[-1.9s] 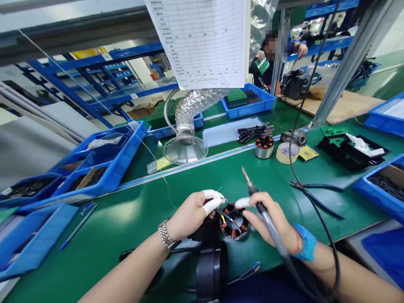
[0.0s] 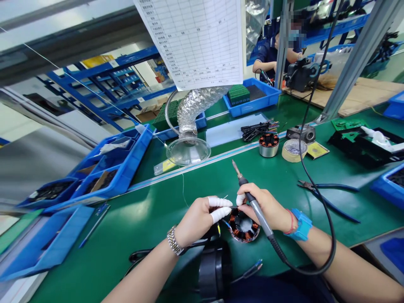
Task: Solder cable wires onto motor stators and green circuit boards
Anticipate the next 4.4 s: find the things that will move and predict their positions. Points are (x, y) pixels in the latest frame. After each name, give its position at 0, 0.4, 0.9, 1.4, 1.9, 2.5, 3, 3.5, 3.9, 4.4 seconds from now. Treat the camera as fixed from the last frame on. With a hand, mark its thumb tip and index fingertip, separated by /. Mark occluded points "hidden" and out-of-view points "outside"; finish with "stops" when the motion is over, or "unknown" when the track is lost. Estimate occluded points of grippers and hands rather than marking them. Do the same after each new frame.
soldering iron: (257, 210) (256, 209) (245, 207) (260, 233) (251, 209) (257, 206) (254, 208) (254, 226) (256, 214) (262, 215)
motor stator with copper coils: (244, 226) (244, 226) (244, 226) (244, 226) (234, 201) (238, 200) stops
black power cable with motor cap: (211, 232) (211, 232) (215, 232) (211, 235) (208, 221) (213, 222) (214, 223) (211, 230) (208, 225) (212, 225)
thin solder wire: (183, 179) (182, 179) (179, 180) (175, 182) (166, 182) (180, 179) (183, 179) (170, 183) (177, 181) (183, 179)
left hand: (230, 211)/(232, 208) (231, 212)/(232, 210) (229, 207)/(228, 217) (223, 222)/(225, 222) (224, 207)/(228, 206) (232, 206)/(235, 204) (233, 208)/(237, 204) (226, 215)/(227, 215) (228, 209)/(231, 210) (230, 211)/(232, 209)
right hand: (243, 208)/(239, 199) (238, 209)/(237, 196) (237, 200)/(232, 193) (242, 237)/(243, 220) (239, 204)/(236, 198) (242, 206)/(240, 195) (241, 201)/(238, 195) (241, 223)/(240, 211) (240, 210)/(242, 203) (247, 213)/(247, 204)

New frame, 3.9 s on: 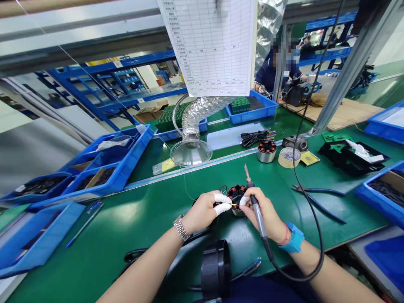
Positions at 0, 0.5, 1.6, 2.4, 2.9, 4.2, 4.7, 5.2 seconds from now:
soldering iron: (257, 210) (261, 212) (256, 198) (250, 199) (250, 198) (251, 201) (220, 164) (264, 157)
motor stator with copper coils: (237, 199) (237, 199) (237, 199) (237, 199) (237, 199) (235, 198) (215, 165) (215, 164)
motor stator with copper coils: (266, 151) (266, 151) (266, 151) (266, 151) (266, 151) (266, 151) (266, 151) (259, 158)
black power cable with motor cap: (211, 221) (214, 221) (211, 221) (199, 211) (201, 211) (213, 213) (187, 170) (188, 170)
thin solder wire: (184, 178) (190, 176) (179, 178) (181, 177) (179, 177) (70, 233) (56, 202) (96, 197)
left hand: (231, 206)/(232, 208) (232, 208)/(234, 206) (228, 200)/(230, 197) (229, 201)/(232, 199) (229, 200)/(235, 198) (139, 261)/(146, 246) (128, 200)/(127, 194) (127, 218)/(140, 208)
right hand: (242, 207)/(244, 201) (248, 210)/(248, 201) (245, 199)/(244, 190) (239, 197)/(237, 190) (238, 198)/(236, 190) (244, 206)/(236, 194) (220, 169)/(215, 160) (262, 161)/(258, 151)

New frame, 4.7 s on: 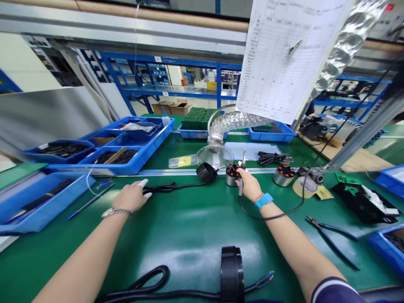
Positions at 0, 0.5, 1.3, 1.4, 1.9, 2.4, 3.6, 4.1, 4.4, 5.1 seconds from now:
soldering iron: (242, 177) (285, 181) (313, 235) (301, 229) (280, 228) (281, 230) (286, 230) (306, 230) (321, 235) (293, 289)
motor stator with copper coils: (284, 176) (279, 181) (268, 227) (268, 227) (264, 225) (263, 223) (263, 225) (255, 222) stops
black power cable with motor cap: (232, 274) (232, 274) (232, 274) (232, 274) (232, 274) (232, 274) (232, 274) (227, 264) (237, 253) (225, 288)
thin solder wire: (90, 173) (133, 179) (215, 190) (217, 190) (222, 176) (230, 177) (248, 185) (248, 184) (236, 184) (210, 193)
left hand: (149, 188)/(147, 182) (158, 207)/(166, 201) (250, 218)/(239, 225) (250, 219)/(240, 227) (250, 204)/(243, 212) (272, 201)/(262, 205) (297, 226)/(284, 231) (267, 291)/(260, 291) (246, 256)/(242, 260) (251, 281)/(253, 275)
right hand: (240, 181)/(238, 171) (282, 184)/(280, 174) (292, 235)/(305, 219) (283, 234)/(294, 213) (265, 233)/(275, 211) (267, 235)/(275, 213) (273, 237)/(282, 215) (290, 228)/(303, 213) (301, 232)/(314, 220) (275, 282)/(272, 285)

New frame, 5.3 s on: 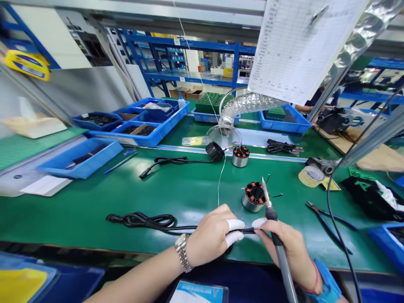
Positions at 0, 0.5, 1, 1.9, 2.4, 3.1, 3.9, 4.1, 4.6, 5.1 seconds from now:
soldering iron: (278, 241) (279, 230) (279, 230) (272, 228) (293, 222) (292, 207) (289, 205) (288, 205) (282, 209) (280, 208)
black power cable with motor cap: (220, 234) (222, 234) (223, 245) (231, 242) (224, 212) (223, 210) stops
thin solder wire: (223, 164) (207, 160) (215, 161) (207, 158) (208, 151) (209, 154) stops
left hand: (244, 235)/(247, 232) (227, 213)/(233, 209) (253, 235)/(249, 235) (242, 217)/(238, 234) (236, 190)/(235, 197) (235, 190)/(235, 196) stops
right hand: (259, 234)/(258, 230) (257, 229)/(263, 218) (257, 233)/(262, 223) (250, 228)/(256, 219) (280, 218)/(275, 202) (275, 203)/(270, 197) (273, 202)/(268, 196) (271, 202)/(267, 195) (267, 206)/(260, 198) (267, 205)/(260, 197)

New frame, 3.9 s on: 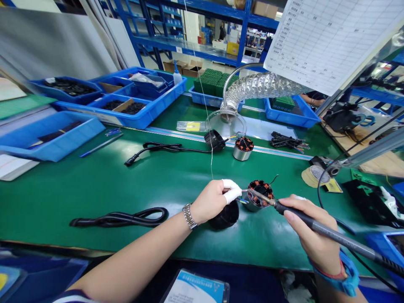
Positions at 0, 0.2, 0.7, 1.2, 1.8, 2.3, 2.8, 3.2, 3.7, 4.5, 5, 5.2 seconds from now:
soldering iron: (306, 221) (305, 220) (301, 228) (299, 226) (301, 222) (302, 221) (325, 226) (327, 230) (321, 229) (266, 222) (285, 223) (285, 224)
black power cable with motor cap: (225, 215) (224, 215) (223, 214) (223, 213) (223, 213) (223, 213) (223, 213) (224, 213) (224, 213) (223, 217) (225, 224) (226, 228)
thin solder wire: (211, 147) (211, 148) (209, 149) (210, 149) (209, 149) (209, 149) (210, 148) (210, 148) (210, 147) (211, 148) (211, 152) (218, 153)
left hand: (241, 193)/(241, 199) (242, 193)/(240, 199) (242, 190)/(240, 197) (242, 190)/(240, 197) (242, 189)/(240, 197) (242, 189)/(240, 196) (243, 189)/(241, 196) (243, 189)/(242, 195) (243, 189)/(241, 196) (241, 189)/(243, 197) (241, 205)/(240, 210) (251, 213)/(251, 216)
right hand: (285, 213)/(280, 205) (284, 212)/(278, 204) (280, 219)/(272, 209) (280, 218)/(273, 208) (279, 214)/(272, 204) (280, 215)/(274, 204) (297, 217)/(300, 201) (298, 218)/(306, 199) (292, 216)/(294, 208) (254, 211)/(242, 202) (256, 215)/(266, 197) (256, 216)/(266, 198)

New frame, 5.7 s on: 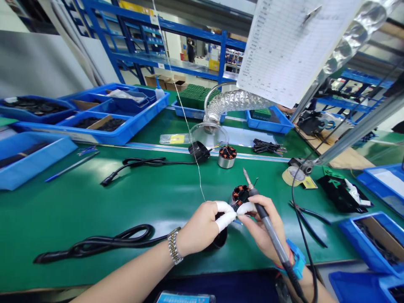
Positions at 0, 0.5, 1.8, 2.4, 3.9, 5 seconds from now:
soldering iron: (266, 221) (282, 213) (325, 256) (318, 252) (314, 242) (314, 241)
black power cable with motor cap: (218, 236) (222, 222) (227, 227) stops
thin solder wire: (197, 164) (206, 154) (215, 152) stops
left hand: (236, 214)/(234, 225) (244, 203)/(241, 212) (254, 208)/(244, 215) (253, 206)/(243, 215) (254, 206)/(247, 214) (254, 206)/(248, 214)
right hand: (246, 219)/(254, 202) (260, 202)/(264, 192) (306, 248)/(303, 234) (298, 243)/(295, 231) (295, 236)/(290, 226) (295, 235)/(291, 225)

